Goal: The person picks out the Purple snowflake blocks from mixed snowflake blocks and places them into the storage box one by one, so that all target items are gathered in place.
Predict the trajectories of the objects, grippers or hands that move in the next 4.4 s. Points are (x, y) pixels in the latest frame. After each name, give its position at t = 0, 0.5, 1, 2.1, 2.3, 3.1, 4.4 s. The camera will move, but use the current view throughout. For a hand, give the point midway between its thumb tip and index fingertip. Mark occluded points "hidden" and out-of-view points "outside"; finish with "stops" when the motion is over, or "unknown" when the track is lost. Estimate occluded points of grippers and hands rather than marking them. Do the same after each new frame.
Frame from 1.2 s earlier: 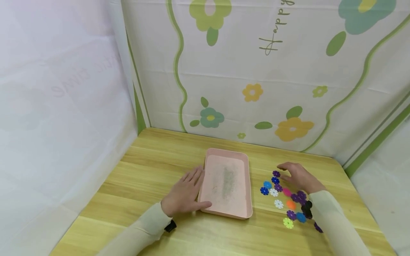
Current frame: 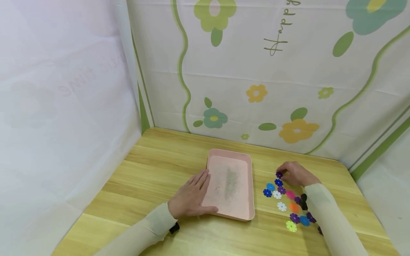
purple snowflake block: (279, 174) (279, 174) (279, 174) (228, 161) (222, 161) (215, 162) (215, 162)
right hand: (280, 177) (281, 178) (283, 175) (233, 161) (226, 161) (220, 162) (310, 188)

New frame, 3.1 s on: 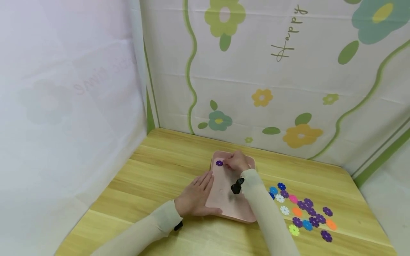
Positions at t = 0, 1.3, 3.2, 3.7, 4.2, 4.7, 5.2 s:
purple snowflake block: (327, 211) (327, 211) (304, 192) (267, 180) (239, 173) (221, 170) (219, 172)
right hand: (225, 163) (313, 192) (308, 192) (270, 180) (243, 172) (225, 169) (222, 171)

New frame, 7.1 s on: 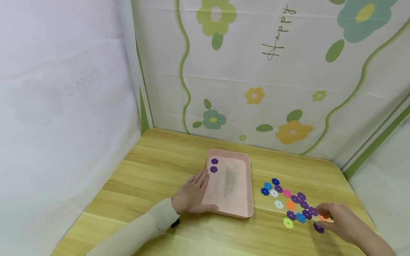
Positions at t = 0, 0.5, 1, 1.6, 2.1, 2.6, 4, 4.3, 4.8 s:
purple snowflake block: (318, 228) (319, 226) (318, 226) (319, 224) (313, 219) (280, 199) (214, 178) stops
right hand: (318, 221) (319, 232) (318, 232) (319, 230) (318, 219) (286, 200) (218, 178) stops

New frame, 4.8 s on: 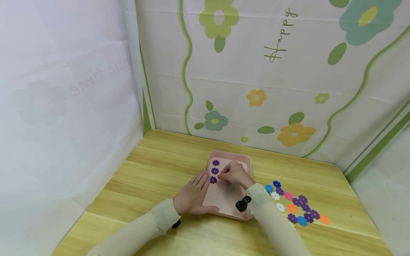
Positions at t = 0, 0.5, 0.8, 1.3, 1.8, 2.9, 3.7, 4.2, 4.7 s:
purple snowflake block: (279, 191) (279, 191) (279, 191) (280, 191) (279, 191) (279, 191) (263, 183) (235, 183) (217, 186)
right hand: (219, 179) (250, 176) (273, 181) (284, 192) (282, 194) (283, 193) (268, 183) (238, 182) (220, 185)

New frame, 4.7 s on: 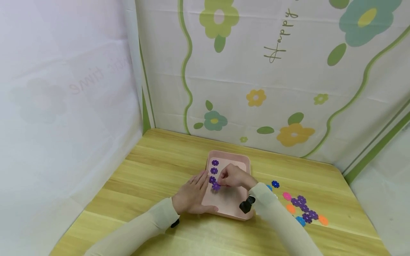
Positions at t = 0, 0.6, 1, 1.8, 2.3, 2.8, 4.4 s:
purple snowflake block: (291, 218) (291, 218) (291, 218) (291, 218) (291, 218) (291, 218) (285, 208)
right hand: (219, 185) (215, 189) (218, 187) (277, 186) (296, 208) (294, 221) (288, 210)

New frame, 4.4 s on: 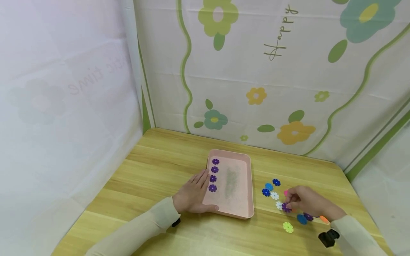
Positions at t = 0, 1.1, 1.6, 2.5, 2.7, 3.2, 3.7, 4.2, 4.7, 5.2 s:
purple snowflake block: (286, 207) (225, 193) (214, 198) stops
right hand: (289, 208) (227, 193) (216, 197) (242, 183) (261, 179) (299, 189) (305, 198) (304, 198) (305, 198) (306, 193)

